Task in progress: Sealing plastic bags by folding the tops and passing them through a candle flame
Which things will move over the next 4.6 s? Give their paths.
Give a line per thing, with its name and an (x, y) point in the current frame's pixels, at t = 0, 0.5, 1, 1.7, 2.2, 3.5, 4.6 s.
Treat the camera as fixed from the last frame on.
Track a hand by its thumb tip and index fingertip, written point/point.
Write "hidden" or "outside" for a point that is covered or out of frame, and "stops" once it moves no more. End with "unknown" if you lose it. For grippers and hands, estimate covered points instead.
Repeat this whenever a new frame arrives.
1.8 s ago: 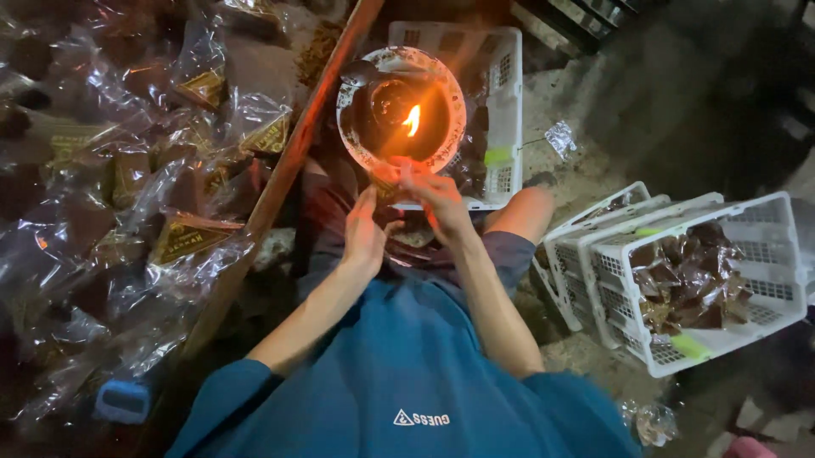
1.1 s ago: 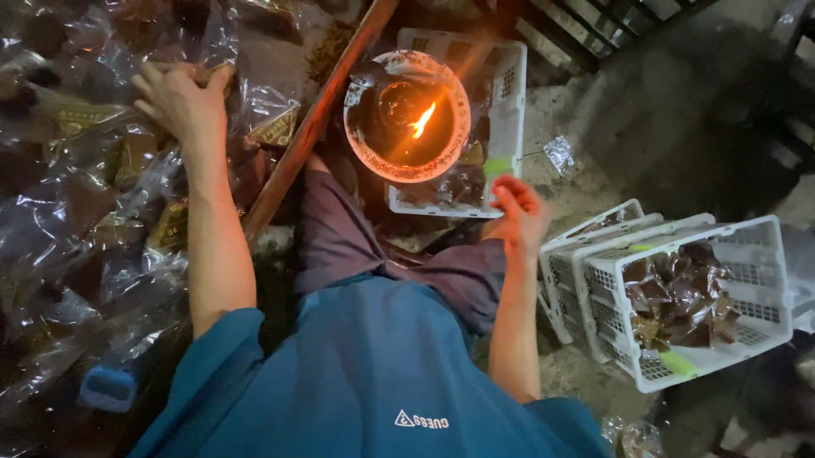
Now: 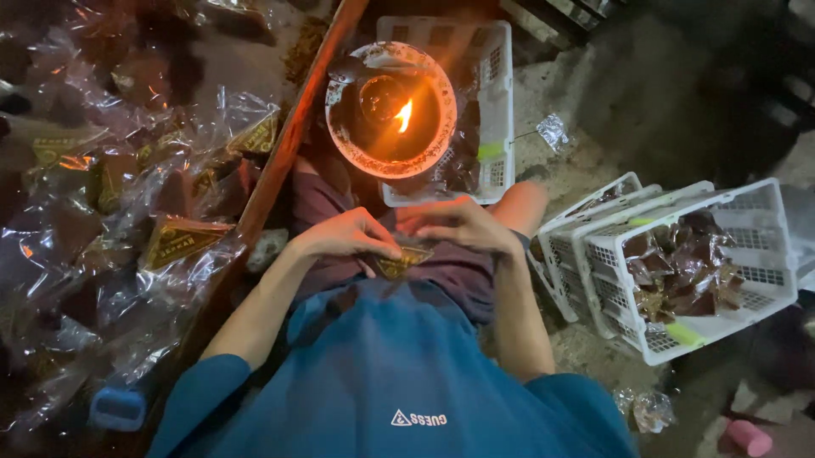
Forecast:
triangular plastic packet with yellow label: (396, 258) (391, 202) (387, 207) (400, 201) hidden hidden hidden
triangular plastic packet with yellow label: (237, 13) (237, 13) (237, 13) (237, 13) (249, 8) (402, 241) (398, 231)
left hand: (394, 257)/(398, 259) (384, 191)/(385, 188) (380, 195)/(387, 205) (396, 181)/(399, 178) (257, 3)/outside (398, 225)/(406, 221) (407, 217)/(406, 212)
right hand: (420, 235)/(402, 218) (433, 196)/(421, 179) (404, 172)/(396, 203) (415, 169)/(399, 154) (474, 202)/(468, 192) (409, 184)/(413, 174) (424, 213)/(418, 207)

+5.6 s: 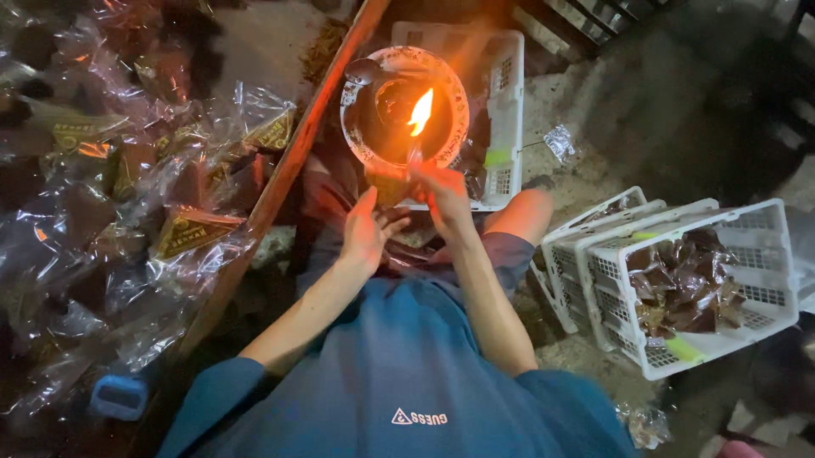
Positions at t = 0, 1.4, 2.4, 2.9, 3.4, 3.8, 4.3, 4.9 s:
triangular plastic packet with yellow label: (270, 130) (267, 137) (413, 224) (402, 249) (395, 205) (407, 185) (398, 209) hidden
triangular plastic packet with yellow label: (78, 131) (78, 131) (78, 131) (78, 131) (78, 131) (78, 131) (78, 131) (97, 129)
left hand: (374, 186)/(385, 191) (300, 147)/(283, 117) (406, 215)/(425, 202) (397, 237)/(403, 240) (384, 184)/(387, 181) (384, 194)/(419, 222) (383, 191)/(395, 187) (108, 120)/(79, 86)
right hand: (409, 163)/(413, 174) (413, 219)/(411, 214) (454, 184)/(468, 163) (421, 234)/(411, 228) (430, 193)/(428, 180) (414, 141)/(407, 154) (407, 185)/(416, 157) (474, 204)/(476, 191)

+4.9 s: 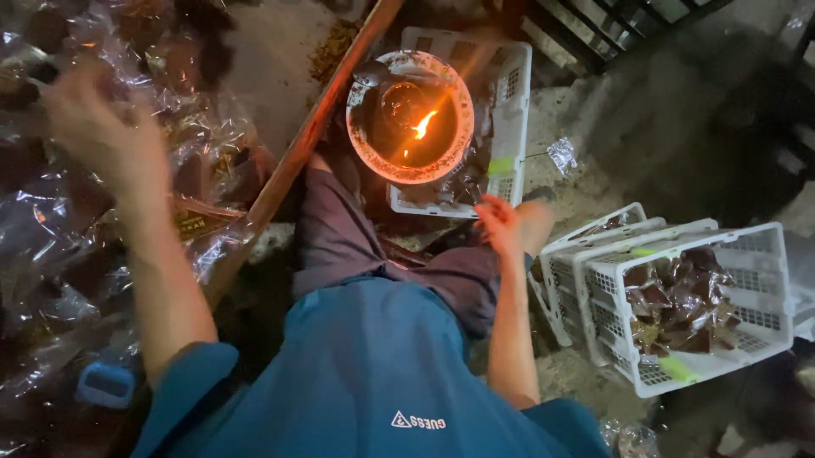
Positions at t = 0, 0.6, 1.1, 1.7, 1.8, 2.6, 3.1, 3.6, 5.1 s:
triangular plastic packet with yellow label: (115, 114) (138, 109) (406, 251) (415, 235) (411, 235) (397, 208) (419, 184) (457, 205) hidden
left hand: (126, 102)/(101, 67) (181, 112)/(114, 55) (406, 235)/(415, 206) (421, 221)/(425, 211) (421, 223)/(426, 208) (393, 184)/(399, 185) (398, 198)/(425, 216) (396, 195)/(389, 182) (419, 184)/(449, 176)
right hand: (481, 210)/(483, 197) (419, 225)/(416, 214) (416, 196)/(414, 214) (427, 208)/(439, 189) (441, 194)/(444, 188) (438, 196)/(428, 176) (426, 147)/(424, 156) (456, 191)/(470, 169) (473, 192)/(458, 180)

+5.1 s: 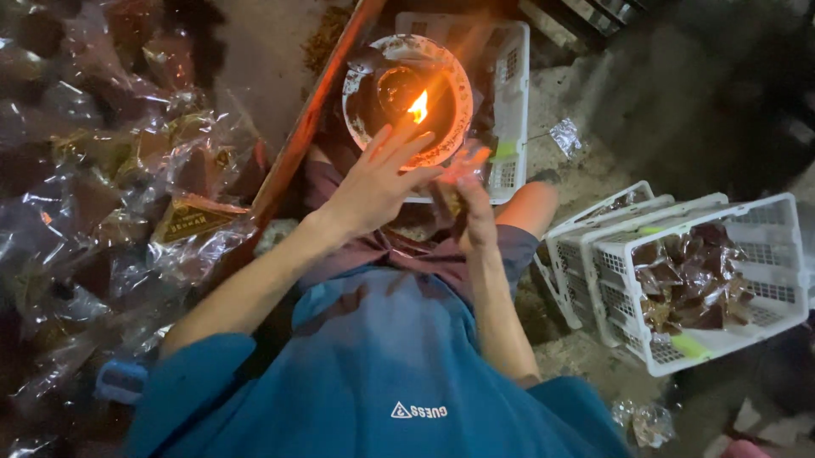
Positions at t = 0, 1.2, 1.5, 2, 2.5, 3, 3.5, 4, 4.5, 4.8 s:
triangular plastic packet with yellow label: (452, 191) (418, 235) (401, 230) (399, 203) (400, 194) (399, 189) (487, 157) hidden hidden hidden
triangular plastic packet with yellow label: hidden hidden hidden hidden hidden hidden hidden (251, 157) (382, 205) (400, 209)
left hand: (410, 174)/(439, 165) (412, 223)/(420, 230) (398, 220)/(399, 222) (399, 196)/(400, 191) (390, 178)/(400, 186) (390, 181)/(401, 181) (267, 146)/(251, 126) (273, 156)/(264, 153) (407, 219)/(389, 188) (419, 210)/(396, 207)
right hand: (467, 180)/(452, 169) (446, 171)/(452, 164) (408, 189)/(411, 177) (425, 184)/(421, 186) (410, 164)/(408, 162) (399, 188)/(411, 146) (509, 170)/(520, 154) (413, 204)/(408, 201) (396, 208)/(402, 197) (412, 206)/(419, 209)

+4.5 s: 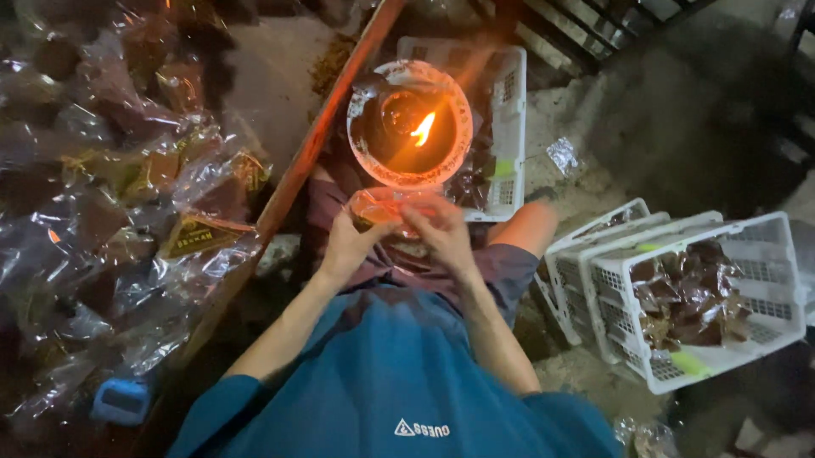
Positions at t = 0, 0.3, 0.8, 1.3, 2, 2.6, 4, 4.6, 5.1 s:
triangular plastic packet with yellow label: (385, 214) (403, 218) (413, 244) (405, 236) (412, 200) (412, 220) hidden hidden hidden
triangular plastic packet with yellow label: hidden hidden hidden hidden hidden hidden (293, 116) (394, 198) (399, 199)
left hand: (409, 228)/(391, 197) (421, 219)/(398, 216) (416, 250)/(414, 246) (414, 231)/(415, 220) (385, 197)/(416, 215) (408, 203)/(398, 191) (306, 120)/(289, 107) (366, 232)/(385, 164) (417, 196)/(390, 202)
right hand: (399, 217)/(404, 206) (414, 215)/(421, 218) (440, 175)/(434, 189) (430, 219)/(423, 210) (419, 165)/(418, 172) (411, 193)/(417, 198) (372, 222)/(368, 216) (424, 187)/(421, 198) (422, 186)/(431, 184)

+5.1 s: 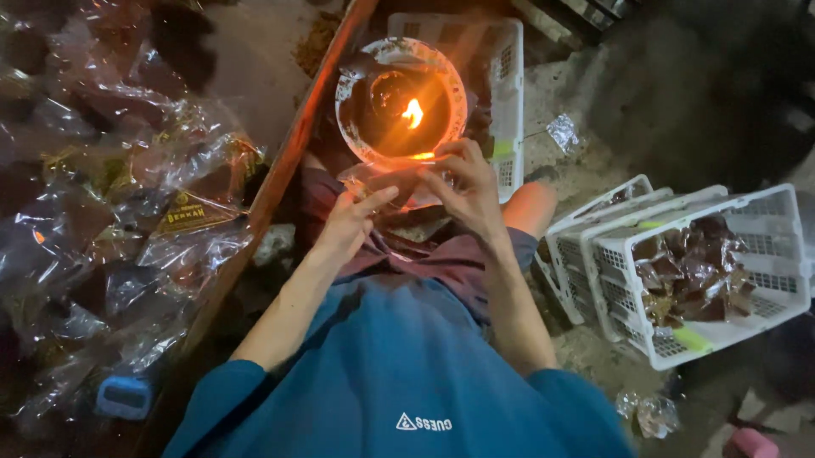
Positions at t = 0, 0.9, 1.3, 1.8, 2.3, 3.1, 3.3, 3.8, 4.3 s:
triangular plastic packet with yellow label: (393, 187) (397, 237) (397, 228) (410, 206) (404, 201) (431, 196) (482, 170) hidden hidden
triangular plastic packet with yellow label: hidden hidden hidden hidden hidden hidden hidden (212, 168) (348, 180)
left hand: (411, 183)/(384, 190) (398, 229)/(408, 232) (398, 207)/(400, 208) (404, 197)/(401, 188) (393, 195)/(400, 208) (396, 193)/(394, 182) (307, 162)/(293, 138) (243, 160)/(233, 159) (322, 187)/(315, 152)
right hand: (416, 173)/(426, 171) (428, 196)/(418, 176) (450, 249)/(440, 253) (427, 185)/(433, 185) (412, 165)/(401, 167) (434, 188)/(431, 192) (484, 179)/(489, 160) (407, 220)/(404, 208) (339, 204)/(358, 153)

